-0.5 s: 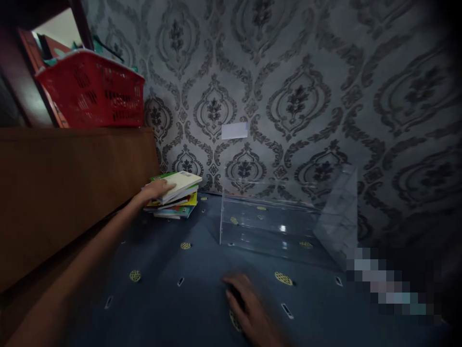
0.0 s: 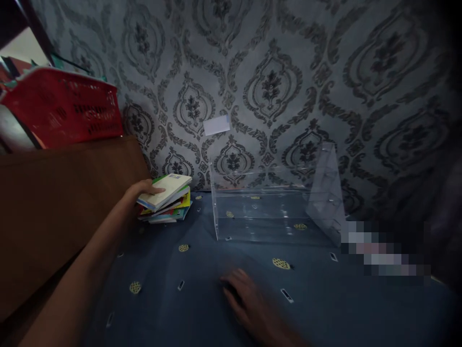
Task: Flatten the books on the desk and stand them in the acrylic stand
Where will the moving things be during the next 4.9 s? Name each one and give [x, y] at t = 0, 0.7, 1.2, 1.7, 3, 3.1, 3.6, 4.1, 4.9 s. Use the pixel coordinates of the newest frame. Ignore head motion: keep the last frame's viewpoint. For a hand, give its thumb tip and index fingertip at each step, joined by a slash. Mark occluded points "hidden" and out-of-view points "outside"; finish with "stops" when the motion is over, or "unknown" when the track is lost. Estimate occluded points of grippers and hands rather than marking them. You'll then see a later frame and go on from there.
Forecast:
green and cream paperback book: [168, 191] [169, 198] [266, 310] [255, 321] [277, 312] stops
right hand: [226, 291]/[215, 280] [233, 264]/[217, 270] [297, 290]/[275, 264] [268, 307]/[253, 294] [281, 268]/[267, 258] [280, 268]/[266, 257] [279, 270]/[266, 257] [237, 277]/[225, 265] [276, 264]/[260, 251]

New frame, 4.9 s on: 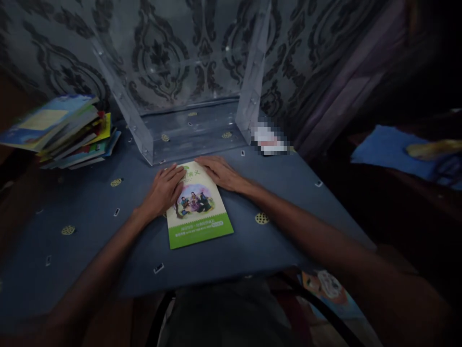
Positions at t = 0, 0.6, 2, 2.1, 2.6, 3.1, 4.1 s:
left hand: [182, 183]/[188, 173] [216, 236]/[234, 232] [177, 191]/[181, 179] [178, 190]/[181, 179] [184, 190]/[190, 179] [180, 183]/[185, 174] [195, 184]/[196, 171]
right hand: [203, 168]/[192, 162] [202, 170]/[193, 159] [221, 252]/[210, 224] [218, 234]/[206, 208] [212, 188]/[202, 172] [205, 185]/[198, 172] [217, 171]/[205, 163]

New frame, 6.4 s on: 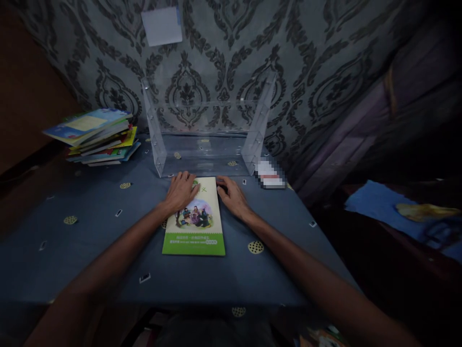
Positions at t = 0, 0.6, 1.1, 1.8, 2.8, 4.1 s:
green and cream paperback book: [194, 213] [197, 212] [197, 214] [195, 220] [192, 220] [199, 223]
left hand: [197, 185]/[195, 181] [195, 180]/[195, 177] [193, 175]/[193, 179] [192, 160]/[184, 170] [187, 183]/[179, 177] [214, 201]/[212, 197]
right hand: [218, 188]/[213, 179] [211, 186]/[214, 193] [203, 190]/[207, 184] [204, 201]/[197, 191] [210, 185]/[207, 187] [211, 184]/[208, 189]

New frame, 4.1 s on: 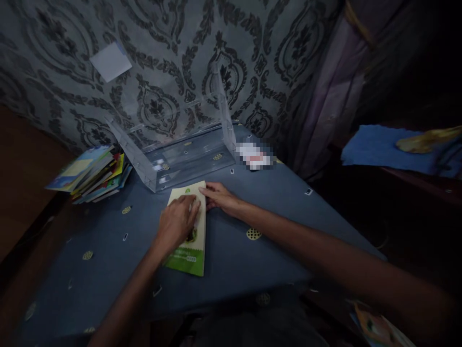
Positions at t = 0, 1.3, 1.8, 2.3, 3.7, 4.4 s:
green and cream paperback book: [186, 227] [196, 220] [195, 221] [195, 223] hidden [198, 217]
left hand: [199, 201]/[200, 198] [204, 217]/[206, 200] [214, 267]/[216, 242] [209, 262]/[214, 245] [165, 219]/[164, 212] [175, 217]/[181, 211]
right hand: [194, 186]/[194, 191] [204, 195]/[203, 190] [204, 196]/[203, 191] [210, 206]/[210, 202] unknown

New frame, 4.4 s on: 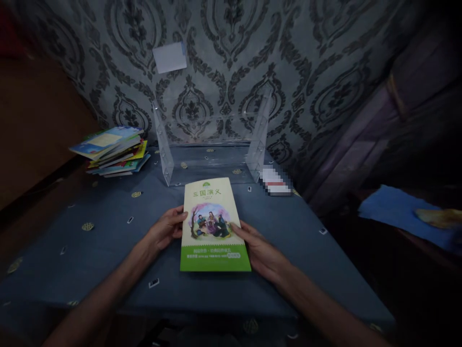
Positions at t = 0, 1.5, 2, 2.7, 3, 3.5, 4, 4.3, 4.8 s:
green and cream paperback book: [212, 223] [227, 226] stops
left hand: [195, 215]/[196, 211] [195, 206]/[195, 195] [196, 204]/[198, 195] [224, 194]/[236, 188] [225, 194]/[236, 189] [223, 195]/[234, 189] [227, 199]/[239, 198] [229, 202]/[240, 203] [239, 230]/[251, 233]
right hand: [227, 223]/[223, 221] [211, 203]/[206, 192] [236, 195]/[228, 187] [241, 192]/[233, 181] [240, 193]/[233, 182] [240, 197]/[232, 186] [246, 207]/[235, 196] [251, 218]/[240, 206] [266, 244]/[250, 228]

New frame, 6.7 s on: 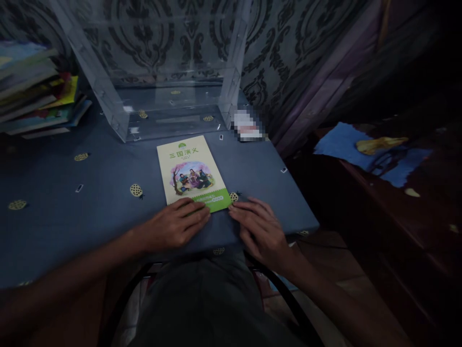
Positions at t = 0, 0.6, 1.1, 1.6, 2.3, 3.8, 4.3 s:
left hand: [198, 225]/[211, 220] [177, 231]/[192, 228] [219, 212]/[231, 201] [213, 202]/[229, 192] [182, 163]/[181, 149] unknown
right hand: [241, 223]/[222, 213] [226, 229]/[209, 210] [240, 221]/[225, 206] [240, 218]/[222, 205] [208, 171]/[200, 162] [203, 147]/[188, 157] [210, 149]/[187, 161]

